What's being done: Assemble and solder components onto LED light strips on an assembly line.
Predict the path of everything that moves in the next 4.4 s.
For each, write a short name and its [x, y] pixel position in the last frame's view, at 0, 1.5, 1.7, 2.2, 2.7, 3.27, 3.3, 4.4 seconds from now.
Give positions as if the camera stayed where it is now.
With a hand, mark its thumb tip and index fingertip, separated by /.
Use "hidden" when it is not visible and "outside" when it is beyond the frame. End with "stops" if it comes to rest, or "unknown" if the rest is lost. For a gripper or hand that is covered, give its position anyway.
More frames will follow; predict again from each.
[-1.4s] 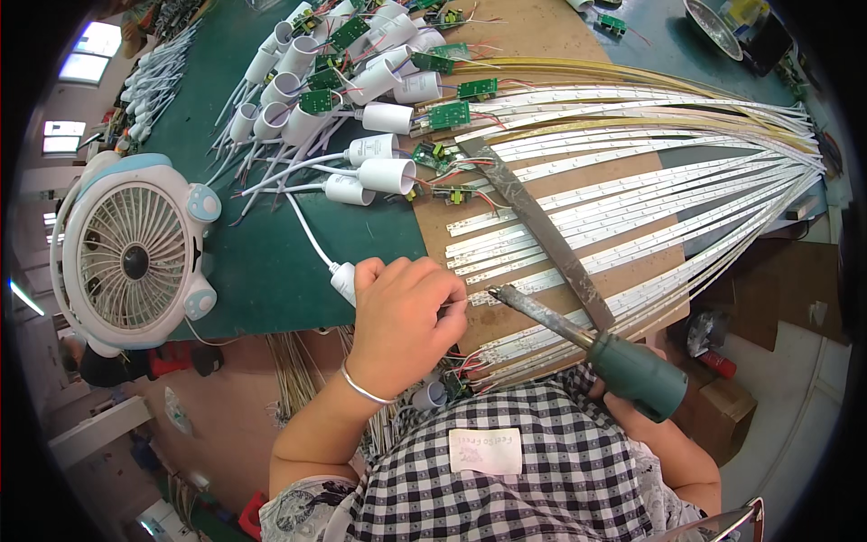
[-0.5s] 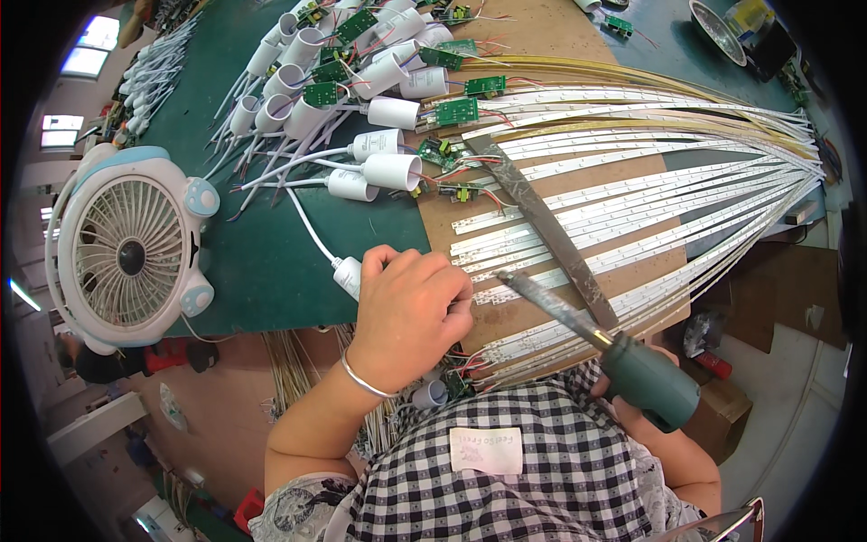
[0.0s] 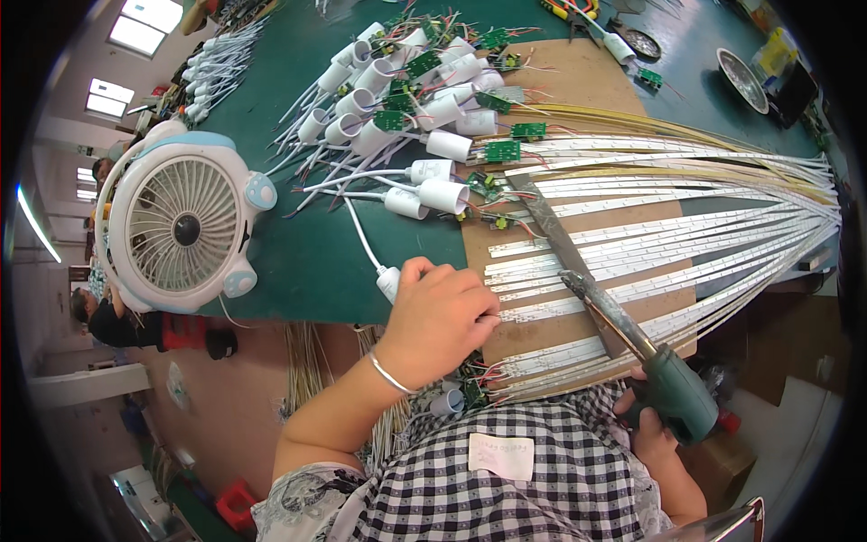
green soldering gun: [671, 386] [680, 379] [683, 372] [684, 371] [672, 380] [656, 394] [656, 396] [629, 406]
white socket with cable and circuit board: [432, 172] [444, 139] [474, 121] [447, 190] [422, 260] [413, 264] stops
left hand: [491, 317]/[487, 316] [505, 185]/[500, 180] [467, 110]/[467, 106] [460, 260]/[474, 245] [490, 325]/[506, 315] [477, 330]/[493, 322] stops
right hand: [640, 409]/[641, 369] [649, 404]/[653, 363] [654, 397]/[657, 360] [657, 397]/[658, 358] [639, 407]/[644, 363] [627, 416]/[627, 379] [623, 417]/[625, 384] [603, 426]/[604, 401]

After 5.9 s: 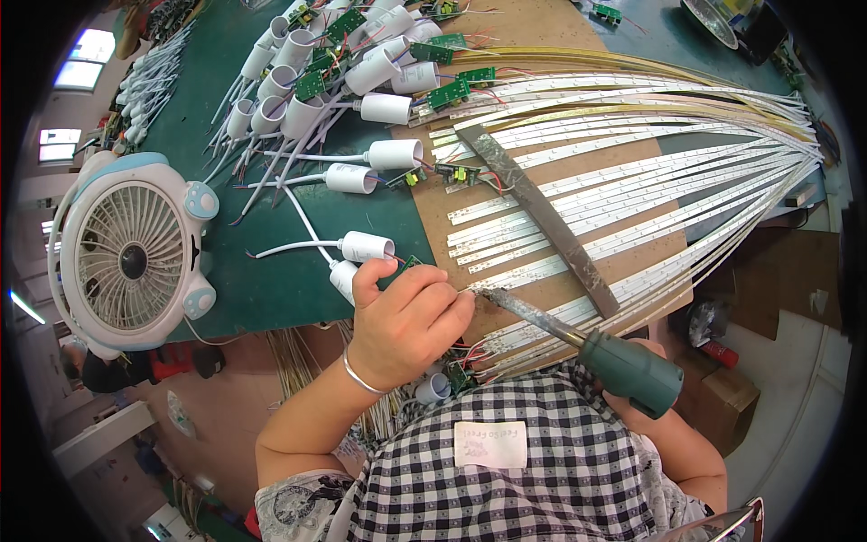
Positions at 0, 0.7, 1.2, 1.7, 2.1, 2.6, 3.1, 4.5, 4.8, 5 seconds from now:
green soldering gun: [622, 369] [638, 363] [629, 365] [626, 366] [616, 369] [693, 338] [739, 326] [722, 287] stops
white socket with cable and circuit board: [367, 247] [365, 247] [365, 253] [365, 256] [364, 254] [368, 251] [393, 332] stops
white socket with cable and circuit board: [351, 179] [351, 179] [351, 179] [351, 179] [351, 179] [351, 179] [351, 179] [351, 179] [365, 173] [377, 167]
left hand: [453, 307]/[464, 304] [452, 304]/[462, 301] [460, 296]/[462, 296] [463, 297]/[467, 295] [464, 296]/[467, 295] [469, 290]/[468, 291] [386, 255]/[375, 228] outside [415, 235]/[408, 206] [379, 188]/[385, 166]
right hand: [599, 386]/[593, 365] [604, 388]/[614, 347] [601, 386]/[597, 361] [600, 385]/[594, 362] [593, 388]/[596, 357] [666, 366]/[656, 316] [715, 359]/[702, 305] [703, 325]/[687, 279] stops

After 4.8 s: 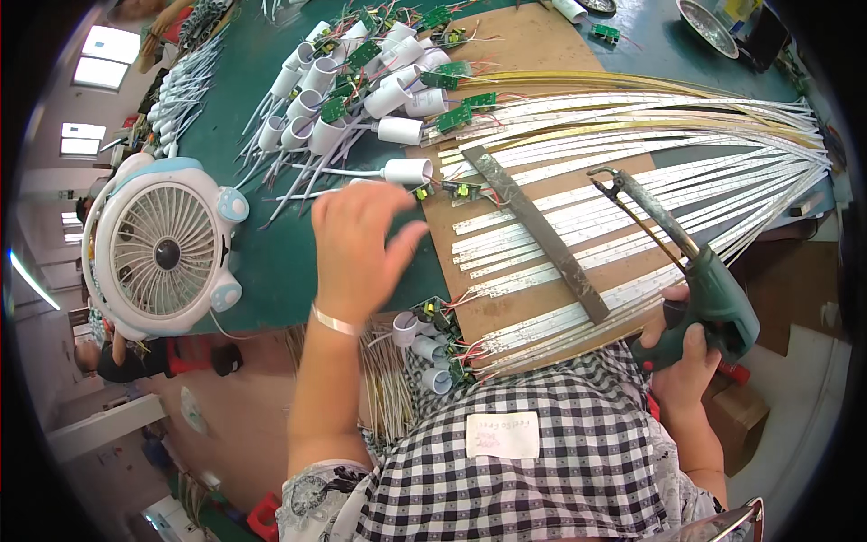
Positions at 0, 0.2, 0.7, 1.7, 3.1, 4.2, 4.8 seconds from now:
green soldering gun: [713, 291] [711, 294] [710, 295] [686, 318] [626, 368] [625, 372] [646, 360]
white socket with cable and circuit board: [385, 185] [396, 180] [328, 228] [385, 268] [389, 276] stops
left hand: [428, 240]/[421, 215] [398, 199]/[403, 180] [380, 267]/[395, 253] [465, 295]/[479, 291] [474, 310]/[486, 297] stops
right hand: [692, 325]/[681, 283] [694, 326]/[684, 283] [689, 328]/[675, 286] [663, 350]/[655, 305] [601, 385]/[602, 358] [603, 382]/[602, 369] [622, 377]/[620, 347]

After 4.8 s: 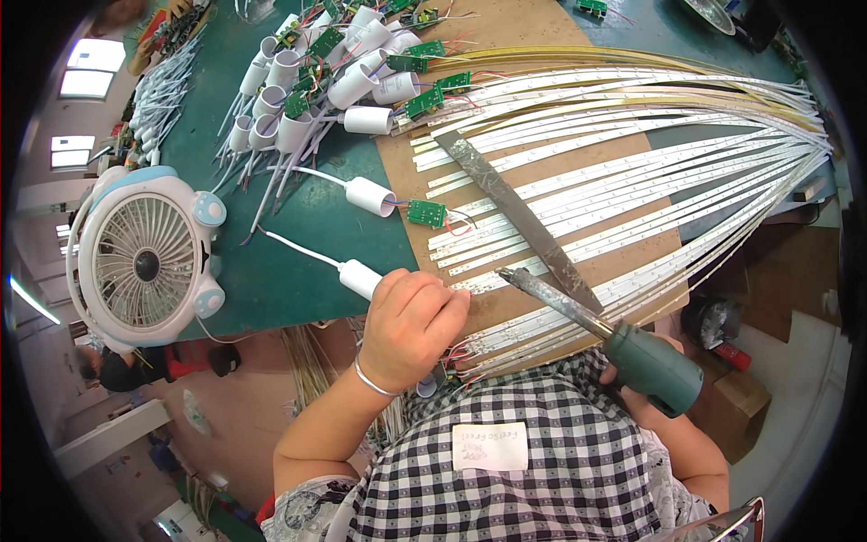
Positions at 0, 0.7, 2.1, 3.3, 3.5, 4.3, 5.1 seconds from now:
green soldering gun: [643, 363] [582, 261] [577, 261] [641, 367] [645, 364] [645, 298] [630, 373]
right hand: [617, 383]/[615, 347] [548, 322]/[550, 240] [544, 315]/[542, 244] [614, 386]/[609, 353] [615, 385]/[611, 350] [606, 352]/[590, 273] [606, 381]/[603, 365]

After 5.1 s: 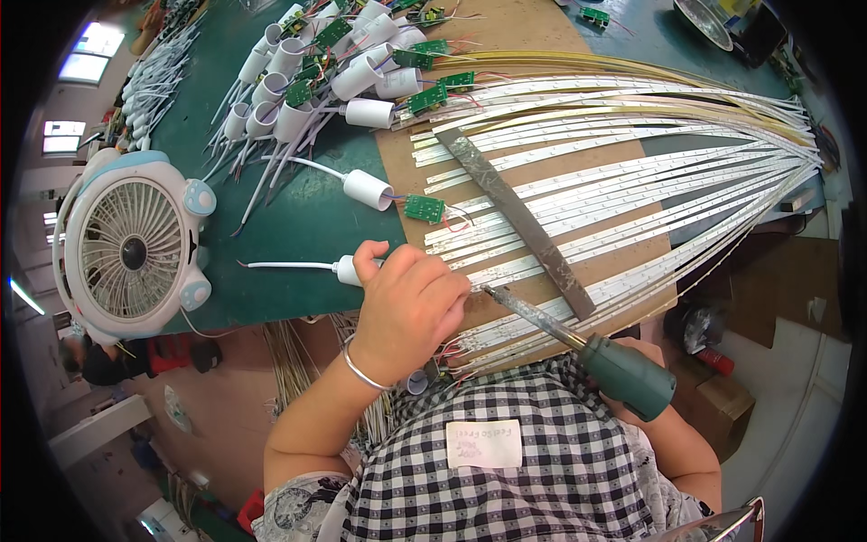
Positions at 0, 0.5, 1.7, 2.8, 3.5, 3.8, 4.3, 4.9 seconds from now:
green soldering gun: [619, 373] [613, 373] [666, 328] [581, 229] [570, 245] [553, 241] [539, 244] [544, 239]
white socket with cable and circuit board: [351, 270] [351, 267] [384, 336] hidden hidden hidden hidden hidden
white socket with cable and circuit board: [368, 190] [368, 190] [368, 190] [423, 289] [399, 283] [386, 279] stops
left hand: [451, 295]/[460, 294] [452, 293]/[459, 293] [402, 325]/[401, 311] [491, 346]/[485, 289] [485, 319]/[485, 301] [474, 312]/[470, 299] [480, 321]/[475, 310] [472, 321]/[468, 307]
right hand: [595, 380]/[592, 365] [589, 379]/[590, 360] [644, 361]/[625, 313] [517, 306]/[519, 282] [512, 307]/[520, 278] [509, 312]/[512, 285] [502, 316]/[505, 282] [501, 311]/[508, 280]

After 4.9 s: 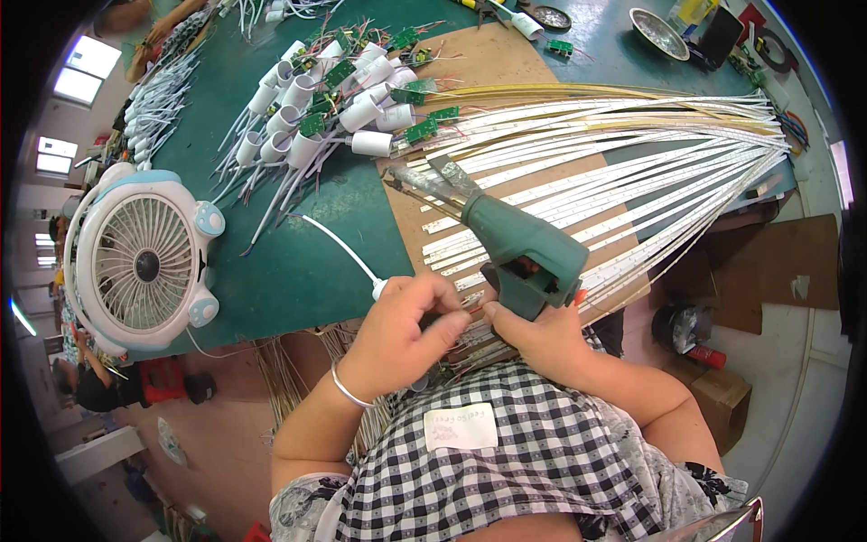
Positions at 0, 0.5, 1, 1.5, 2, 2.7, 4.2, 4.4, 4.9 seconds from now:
green soldering gun: [516, 245] [568, 261] [612, 342] [591, 347] [583, 345] [587, 345] [583, 347] [602, 342] [608, 339]
white socket with cable and circuit board: [383, 290] [346, 284] [339, 284] stops
left hand: [458, 320]/[454, 308] [413, 302]/[424, 295] [420, 298]/[432, 288] stops
right hand: [483, 310]/[488, 284] [520, 322]/[518, 302] [583, 362]/[572, 335] [568, 370]/[556, 341] [567, 371]/[558, 346] [568, 368]/[555, 344] [569, 372]/[557, 341] [575, 371]/[566, 338] [579, 370]/[575, 329]

